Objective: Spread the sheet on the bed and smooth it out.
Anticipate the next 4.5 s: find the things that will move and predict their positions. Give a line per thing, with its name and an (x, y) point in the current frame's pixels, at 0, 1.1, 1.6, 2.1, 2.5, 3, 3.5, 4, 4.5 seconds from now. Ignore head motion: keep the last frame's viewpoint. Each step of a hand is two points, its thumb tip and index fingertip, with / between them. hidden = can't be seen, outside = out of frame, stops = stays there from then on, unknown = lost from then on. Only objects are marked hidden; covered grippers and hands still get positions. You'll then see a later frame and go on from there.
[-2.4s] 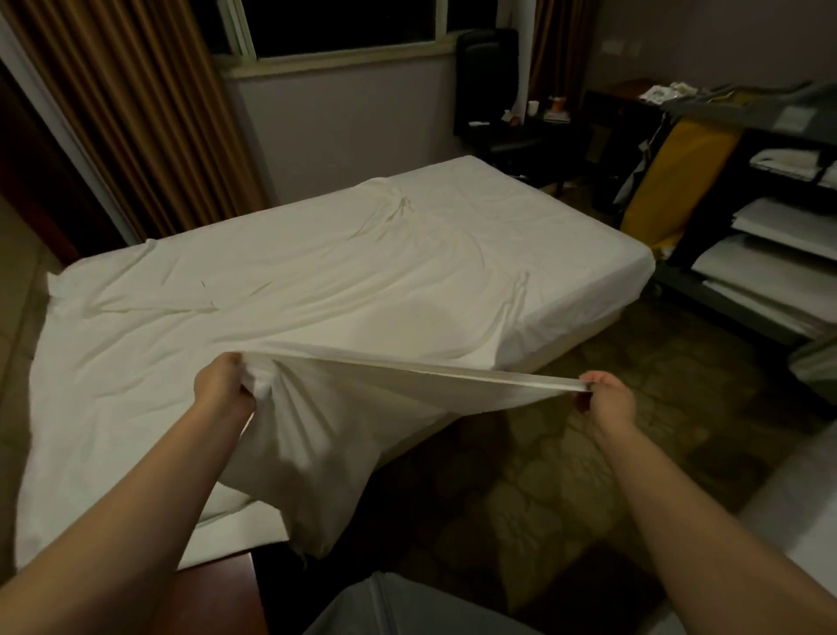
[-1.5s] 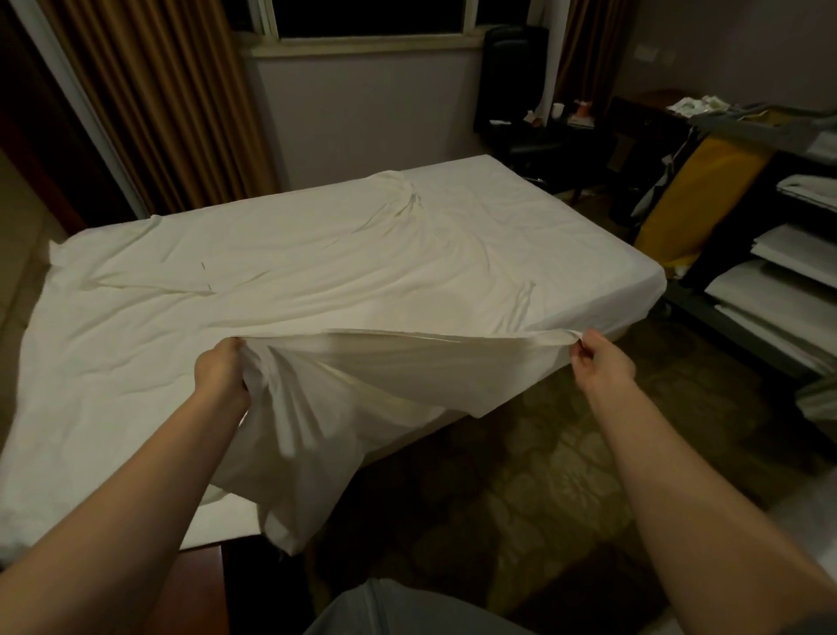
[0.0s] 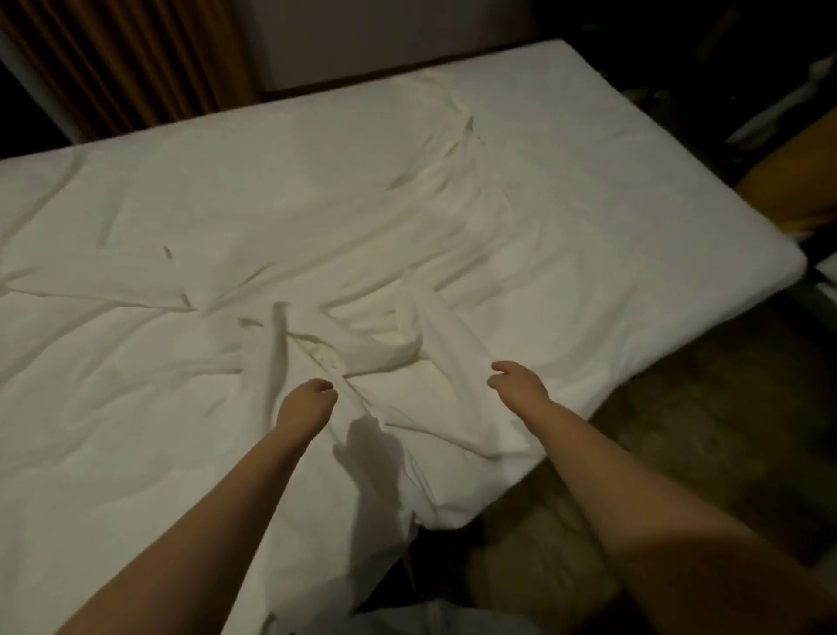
left hand: (329, 395)/(331, 388) (688, 481)/(689, 496) (833, 321)/(828, 334) outside (756, 152)/(745, 160) (678, 43)/(676, 50) (538, 6)/(540, 8) outside outside
right hand: (490, 379)/(491, 364) outside outside outside (820, 94)/(807, 100) (712, 71)/(711, 81) outside outside outside

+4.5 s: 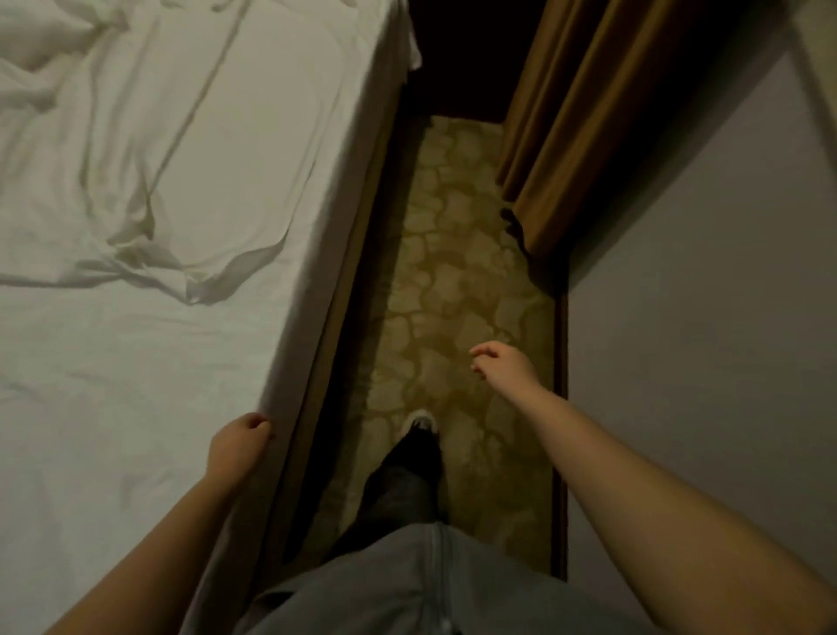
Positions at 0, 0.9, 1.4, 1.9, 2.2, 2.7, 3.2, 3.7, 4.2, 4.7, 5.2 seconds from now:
white bed sheet: (150, 131) (150, 131) (150, 131) (150, 131) (150, 131) (204, 109) (204, 95) (207, 82) (232, 65) (247, 61) (246, 61)
left hand: (266, 429)/(276, 427) (373, 63)/(375, 73) (323, 4)/(328, 14) outside outside outside/(270, 7) (289, 2)/(280, 4) outside outside outside outside
right hand: (474, 360)/(464, 357) (480, 29)/(475, 38) outside outside outside outside outside outside outside outside outside

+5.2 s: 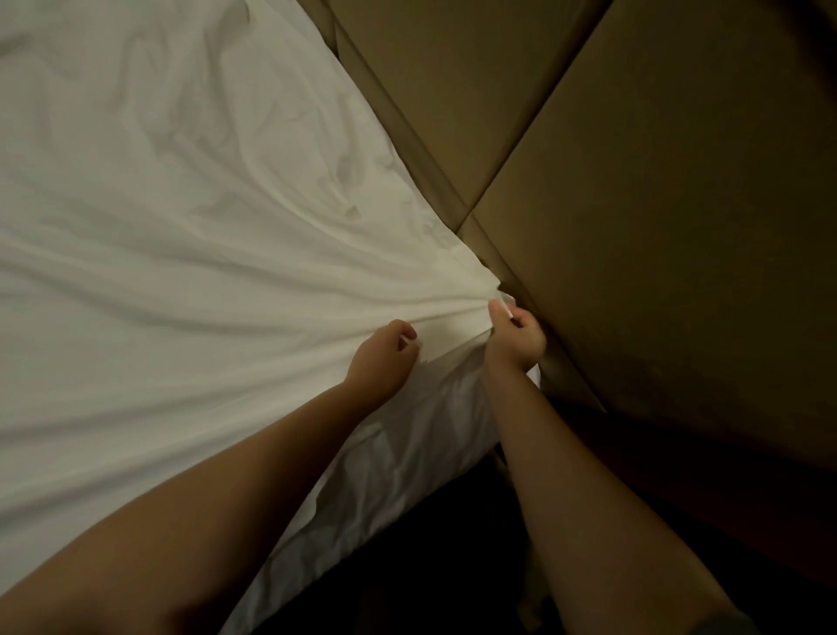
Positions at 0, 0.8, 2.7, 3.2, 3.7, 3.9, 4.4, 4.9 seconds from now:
white bed sheet: (190, 255) (213, 257) (252, 216) (234, 202) (228, 177) (229, 179) (204, 172) (197, 123)
left hand: (411, 338)/(413, 334) (410, 358)/(417, 356) (482, 280)/(477, 278) (473, 290)/(470, 273) (429, 216)/(424, 219) (428, 218)/(424, 224) (430, 221)/(427, 224) (386, 166)/(389, 161)
right hand: (493, 303)/(493, 308) (508, 347)/(512, 354) (511, 337)/(517, 344) unknown

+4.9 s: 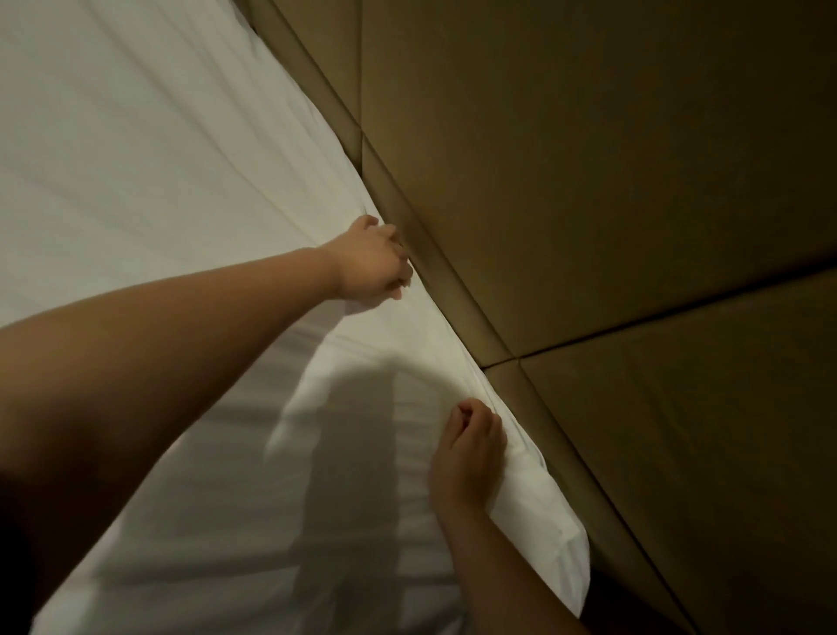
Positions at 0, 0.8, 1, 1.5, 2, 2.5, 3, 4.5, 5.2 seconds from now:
white bed sheet: (190, 223) (153, 220) (154, 208) (154, 181) (144, 174) (93, 152) (170, 243) (156, 183) (23, 38)
left hand: (407, 287)/(410, 278) (411, 278)/(412, 275) (396, 273)/(398, 260) (364, 215)/(360, 215) (354, 203)/(357, 215) (356, 201)/(350, 209) (299, 136)/(299, 138) (272, 91)/(267, 92) (264, 82)/(273, 95)
right hand: (460, 409)/(457, 408) (397, 322)/(406, 297) (402, 328)/(413, 305) (402, 332)/(417, 306) (402, 325)/(415, 301) (337, 252)/(354, 227) (342, 264)/(358, 237) (288, 179)/(297, 150) (252, 100)/(268, 88)

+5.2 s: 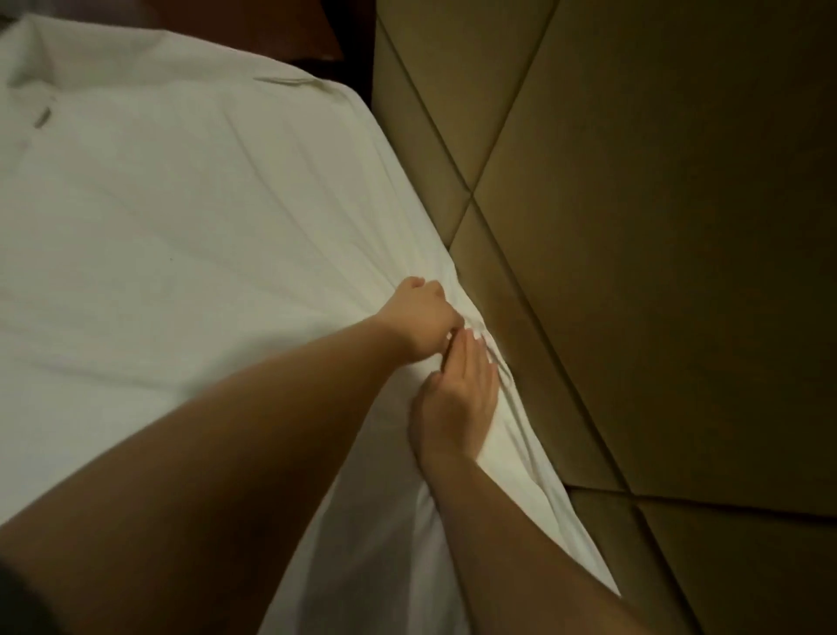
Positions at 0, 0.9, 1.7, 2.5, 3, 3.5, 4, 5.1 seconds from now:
white bed sheet: (216, 268) (293, 337) (290, 325) (223, 347) (194, 619) outside outside outside
left hand: (457, 326)/(456, 329) (421, 254)/(401, 239) (403, 199)/(399, 188) (402, 358)/(389, 324) outside/(432, 574) outside outside outside
right hand: (447, 359)/(459, 331) (435, 363)/(431, 339) (436, 367)/(434, 334) (425, 358)/(420, 342) (489, 572)/(491, 507) outside outside outside

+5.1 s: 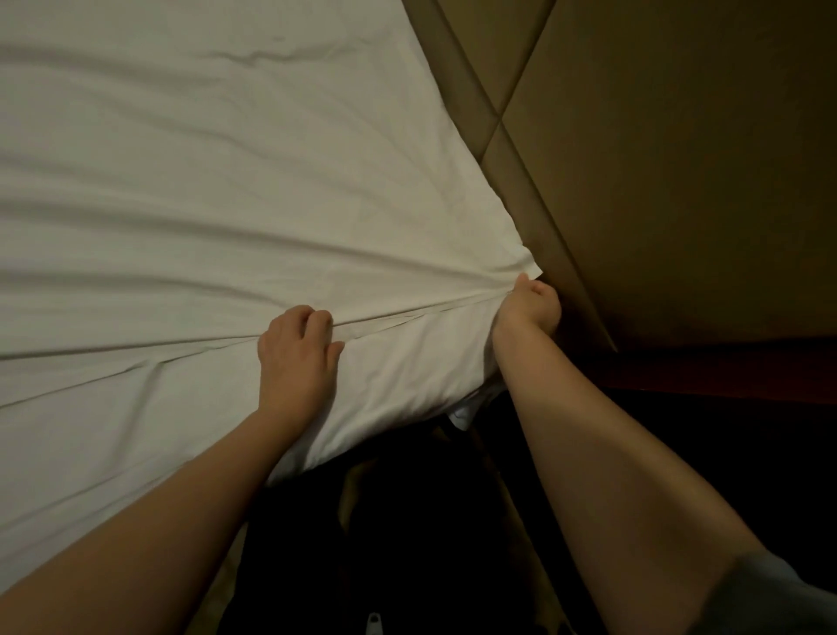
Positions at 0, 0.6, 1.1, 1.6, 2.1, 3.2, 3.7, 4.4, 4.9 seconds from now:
white bed sheet: (242, 203) (198, 216) (204, 221) (213, 219) (215, 214) (208, 215) (212, 226) (175, 238) (202, 268)
left hand: (333, 344)/(320, 334) (300, 362)/(295, 356) (296, 376)/(298, 366) (275, 382)/(278, 333) (280, 380)/(280, 339) (238, 404)/(253, 338) (231, 408)/(249, 333) (264, 341)/(252, 348) (259, 384)/(263, 408)
right hand: (526, 275)/(522, 282) (495, 289)/(481, 303) (520, 280)/(504, 295) (515, 263)/(516, 275) (508, 257)/(511, 259) (518, 281)/(515, 292) (527, 279)/(531, 297) (511, 283)/(521, 298) (520, 286)/(530, 295)

